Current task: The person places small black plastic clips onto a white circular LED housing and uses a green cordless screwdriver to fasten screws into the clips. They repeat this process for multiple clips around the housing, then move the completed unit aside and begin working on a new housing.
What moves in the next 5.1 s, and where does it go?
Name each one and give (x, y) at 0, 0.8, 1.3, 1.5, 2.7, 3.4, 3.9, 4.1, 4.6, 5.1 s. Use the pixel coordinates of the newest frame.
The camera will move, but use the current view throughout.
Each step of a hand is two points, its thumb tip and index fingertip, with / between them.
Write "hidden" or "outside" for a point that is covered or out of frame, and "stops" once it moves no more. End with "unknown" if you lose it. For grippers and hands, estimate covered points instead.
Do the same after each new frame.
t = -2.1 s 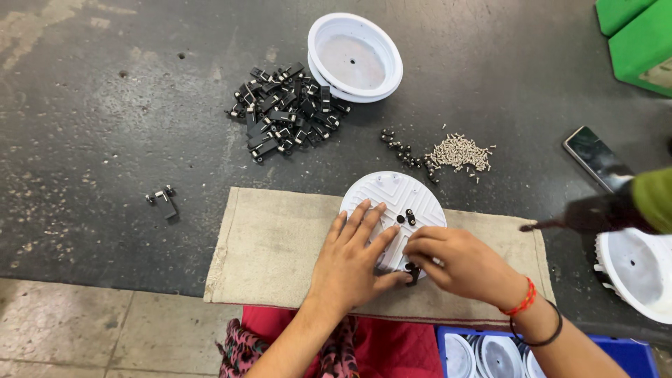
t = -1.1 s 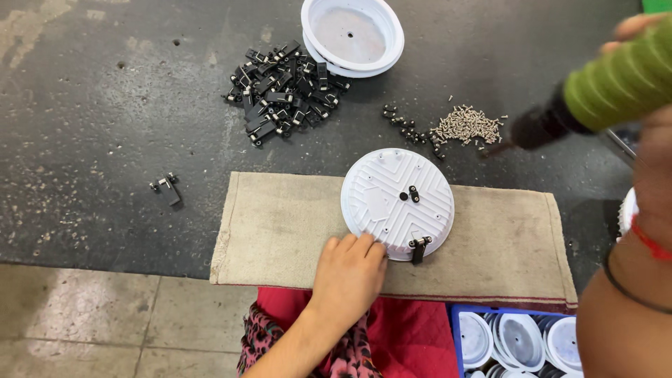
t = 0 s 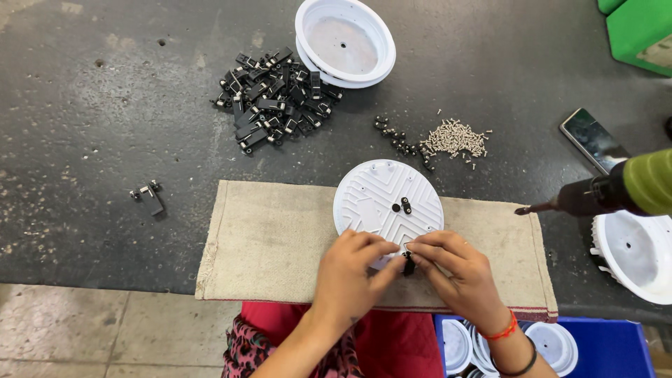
green electric screwdriver: (625, 189) (625, 189) (625, 189) (625, 189) (571, 248) (565, 260) (565, 271) (564, 267) (566, 276) (570, 277)
left hand: (400, 261)/(394, 252) (400, 250)/(395, 243) (366, 211)/(363, 202) (368, 211)/(364, 202) (414, 271)/(386, 198) (415, 270)/(388, 199) stops
right hand: (422, 259)/(417, 246) (421, 253)/(415, 243) (411, 264)/(407, 252) (413, 265)/(410, 252) (550, 227)/(577, 214) (512, 243)/(536, 238) (522, 252)/(549, 241) (518, 249)/(545, 239) (510, 258)/(546, 244) (486, 255)/(520, 245)

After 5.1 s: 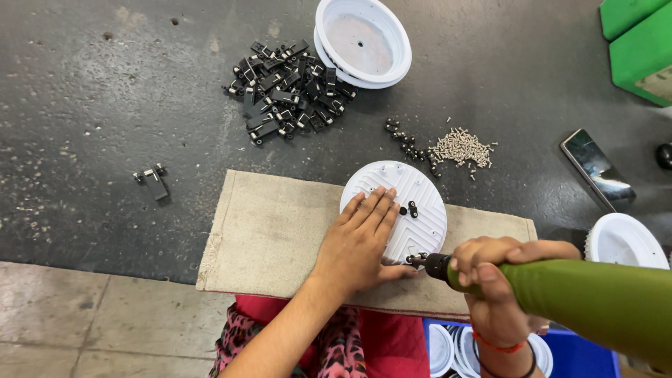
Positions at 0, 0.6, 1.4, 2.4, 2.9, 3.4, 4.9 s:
white circular LED housing: (393, 216) (391, 214) (395, 258) (370, 223) (378, 224) stops
green electric screwdriver: (562, 291) (561, 248) (606, 244) (610, 63) (617, 63) (576, 253) (594, 243)
black plastic spring clip: (416, 259) (409, 256) hidden (364, 171) stops
black plastic spring clip: hidden hidden hidden hidden hidden (344, 203) (342, 230)
left hand: (415, 275)/(392, 204) (408, 268)/(392, 202) (397, 325)/(407, 290) (299, 138)/(308, 125) (310, 124)/(307, 115) (348, 214)/(327, 219) (338, 239)/(336, 228)
right hand: (485, 264)/(520, 257) (460, 239)/(493, 225) (545, 242)/(564, 231) (373, 280)/(375, 238) outside (488, 247)/(509, 229) (462, 259)/(474, 234)

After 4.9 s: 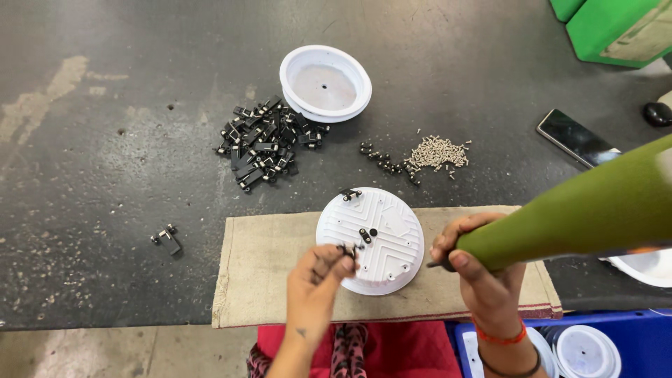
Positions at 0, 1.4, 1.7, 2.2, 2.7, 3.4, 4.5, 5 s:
green electric screwdriver: (562, 215) (519, 72) stops
black plastic spring clip: (349, 252) (395, 297) (400, 295) (408, 323) (398, 281) hidden (398, 273) (399, 276)
left hand: (346, 262)/(343, 251) (384, 301)/(386, 303) (378, 290)/(389, 300) (405, 325)/(401, 332) (392, 278)/(375, 269) (402, 262)/(401, 260) (397, 277)/(386, 277) (397, 283)/(386, 283)
right hand: (457, 256)/(465, 230) (412, 304)/(406, 298) (409, 306)/(402, 305) (415, 333)/(417, 334) (388, 293)/(405, 292) (397, 317)/(410, 309) (455, 182)/(454, 176) (454, 187)/(451, 182)

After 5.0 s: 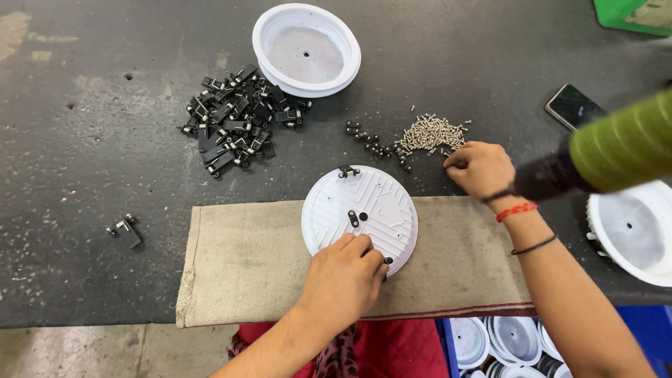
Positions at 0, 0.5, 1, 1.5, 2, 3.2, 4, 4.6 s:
left hand: (384, 271)/(373, 271) (390, 269)/(380, 268) (392, 267)/(384, 267) (389, 264)/(381, 263) (387, 266)/(377, 268) (386, 264)/(376, 265) (377, 259)/(375, 260) (383, 261)/(376, 263)
right hand: (451, 168)/(448, 162) (422, 269)/(404, 248) (420, 284)/(400, 259) (423, 249)/(410, 237) (406, 258)/(402, 261) (430, 240)/(423, 237) (401, 314)/(387, 299) (353, 328)/(345, 320)

